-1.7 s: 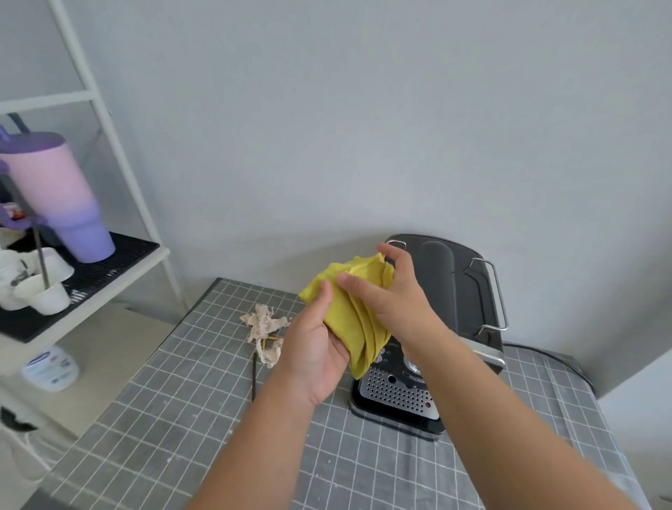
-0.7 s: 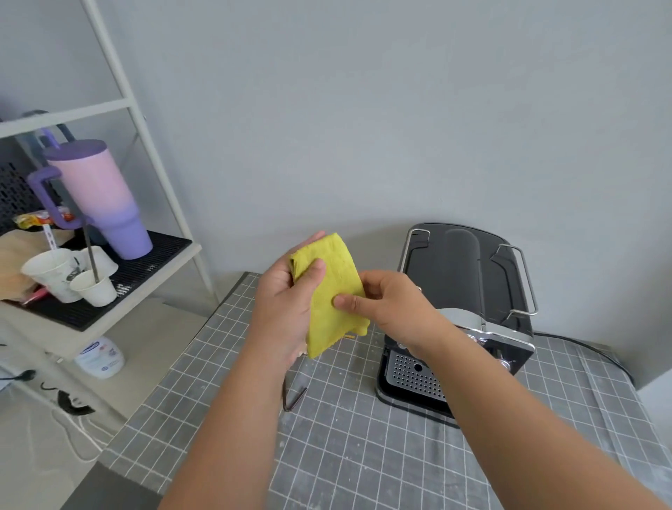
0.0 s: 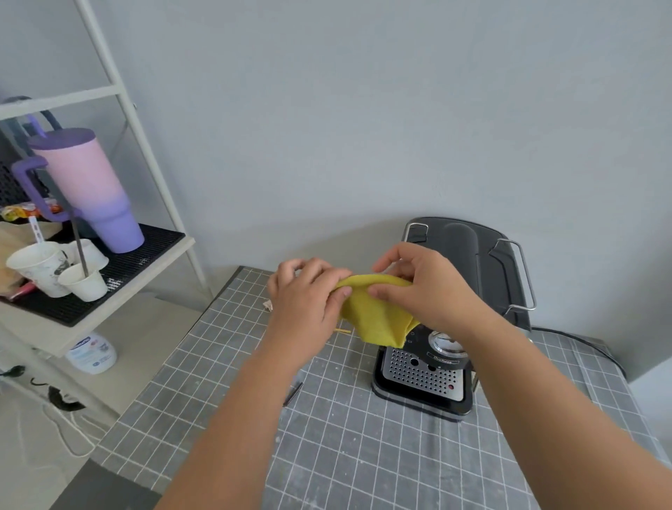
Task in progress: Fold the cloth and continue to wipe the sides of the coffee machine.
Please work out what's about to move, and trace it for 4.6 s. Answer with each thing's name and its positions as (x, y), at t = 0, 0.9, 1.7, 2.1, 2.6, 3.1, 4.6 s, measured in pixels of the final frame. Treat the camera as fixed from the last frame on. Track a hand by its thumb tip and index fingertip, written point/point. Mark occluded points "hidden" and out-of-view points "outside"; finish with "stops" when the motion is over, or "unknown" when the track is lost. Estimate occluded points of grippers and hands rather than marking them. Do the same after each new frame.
yellow cloth: (375, 312) (393, 276) (394, 256) (395, 258) (387, 277) (385, 292) (380, 348)
left hand: (348, 283)/(350, 275) (397, 270)/(394, 250) (398, 247)/(400, 234) (397, 252)/(397, 234) (387, 268)/(389, 251) (391, 280)/(391, 272) (378, 345)/(374, 327)
right hand: (370, 288)/(374, 273) (495, 270)/(498, 251) (511, 277)/(512, 256) (406, 277)/(408, 267) (407, 280)/(405, 283) stops

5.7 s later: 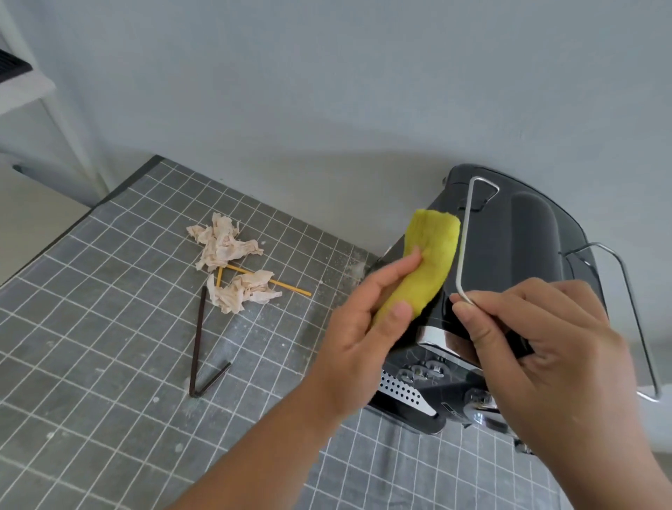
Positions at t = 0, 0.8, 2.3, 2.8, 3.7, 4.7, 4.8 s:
yellow cloth: (425, 263) (421, 223) (438, 294) (507, 317) (557, 258) (559, 247) (565, 268)
left hand: (412, 301)/(420, 262) (432, 203)/(433, 184) (453, 297)/(441, 234) (559, 418)/(523, 323) (584, 287)/(585, 240) (578, 260)/(591, 226) (581, 296)/(604, 258)
right hand: (467, 304)/(457, 305) (469, 305)/(455, 303) (543, 290)/(486, 298) outside (661, 325)/(633, 291) (646, 322)/(634, 282) (645, 321)/(638, 280)

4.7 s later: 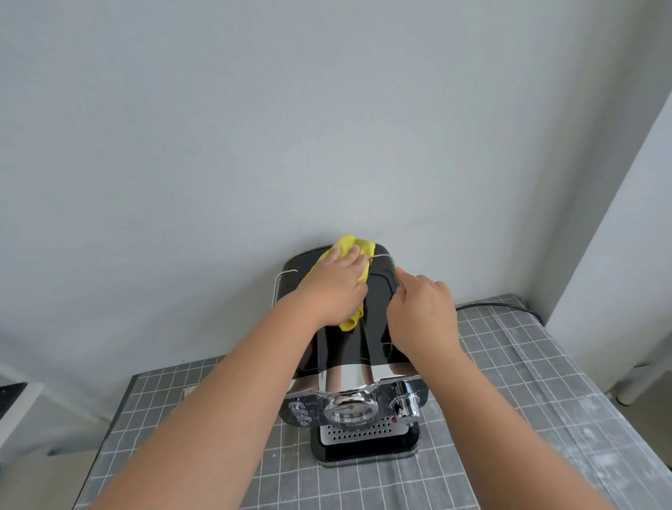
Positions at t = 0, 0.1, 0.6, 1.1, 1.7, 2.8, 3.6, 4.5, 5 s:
yellow cloth: (351, 276) (350, 290) (379, 290) (357, 321) (313, 318) (328, 310) (318, 365) (261, 441) (242, 463)
left hand: (359, 279)/(363, 250) (364, 301)/(372, 266) (401, 291)/(392, 260) (369, 325)/(369, 281) (335, 310)/(298, 286) (353, 309)/(321, 277) (335, 398)/(325, 337) (249, 414)/(266, 414) (193, 456)/(247, 418)
right hand: (409, 288)/(399, 266) (409, 288)/(401, 263) (419, 293)/(402, 279) (409, 301)/(407, 297) (411, 300)/(403, 299) (415, 299)/(406, 299) (412, 299)/(402, 294) (415, 299)/(402, 302) (380, 346)/(365, 320)

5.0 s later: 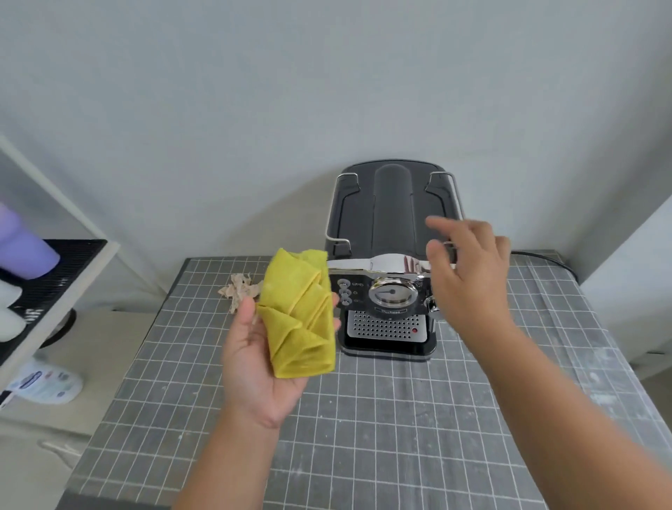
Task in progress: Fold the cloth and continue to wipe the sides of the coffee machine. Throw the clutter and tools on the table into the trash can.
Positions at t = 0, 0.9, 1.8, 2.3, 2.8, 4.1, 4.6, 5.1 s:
yellow cloth: (298, 313) (351, 338) (362, 429) (351, 432) stops
crumpled tissue: (238, 288) (238, 288) (238, 288) (238, 288) (243, 284) outside outside outside
crumpled tissue: (259, 313) (259, 313) (259, 313) (259, 313) (248, 310) outside outside outside
left hand: (266, 294)/(307, 279) (317, 321)/(287, 275) (335, 396)/(326, 389) (268, 350)/(262, 328) (249, 293)/(246, 279) outside outside outside
right hand: (436, 241)/(426, 218) (368, 327)/(378, 318) (385, 391)/(386, 390) (325, 374)/(317, 364) (246, 321)/(253, 300) outside outside outside

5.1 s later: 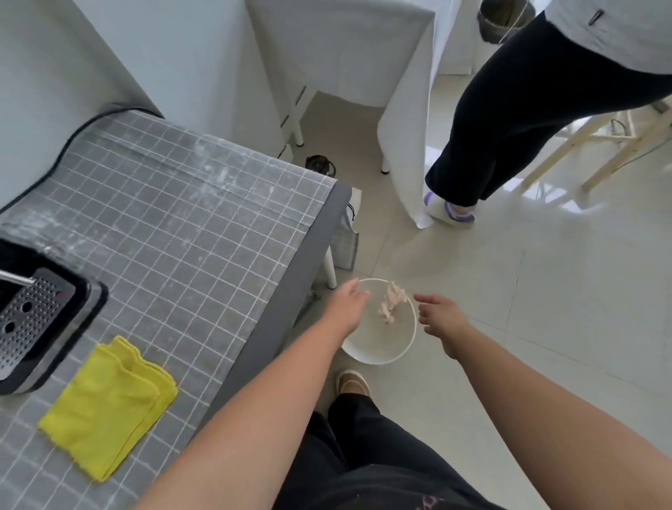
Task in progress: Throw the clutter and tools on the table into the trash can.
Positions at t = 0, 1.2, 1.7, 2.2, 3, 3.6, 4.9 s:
yellow bent straw: outside outside outside outside (31, 378) (262, 271) hidden
dark brown bent straw: outside outside outside outside (135, 399) (297, 308) (366, 297)
left hand: (368, 292)/(361, 280) outside outside outside (45, 460)/(49, 448) (249, 343)/(259, 326) (374, 299)/(377, 315)
right hand: (425, 316)/(412, 301) outside outside outside (69, 376)/(75, 371) (299, 289)/(298, 290) (415, 315)/(419, 314)

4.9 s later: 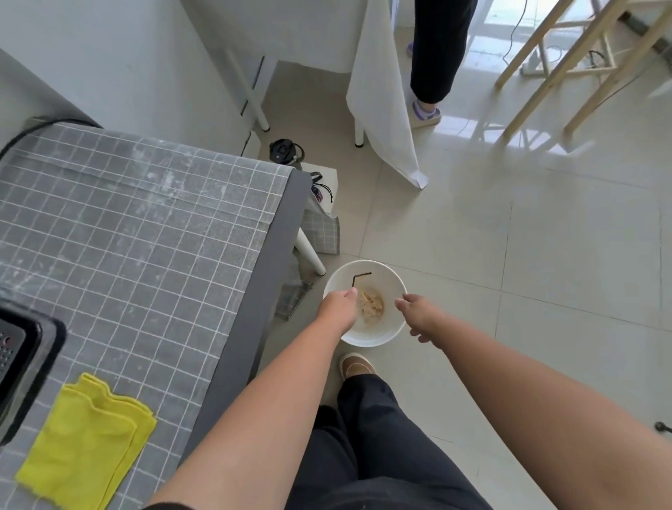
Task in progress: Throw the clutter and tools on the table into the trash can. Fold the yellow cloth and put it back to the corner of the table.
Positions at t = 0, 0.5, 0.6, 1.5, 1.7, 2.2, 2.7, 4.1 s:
yellow cloth: (86, 445) (86, 445) (86, 445) (88, 447) (88, 452) (77, 478) outside outside
dark brown bent straw: (355, 280) (362, 301) (362, 301) (362, 301) (362, 301) (362, 301) hidden hidden
left hand: (353, 288)/(358, 305) (253, 300)/(264, 291) (213, 323)/(224, 312) (65, 485)/(45, 492) (80, 489)/(67, 493) outside/(71, 505) outside outside
right hand: (398, 298)/(404, 295) (321, 280)/(311, 283) (283, 288)/(268, 292) (92, 440)/(109, 390) (103, 446)/(111, 408) (74, 476)/(61, 470) outside outside

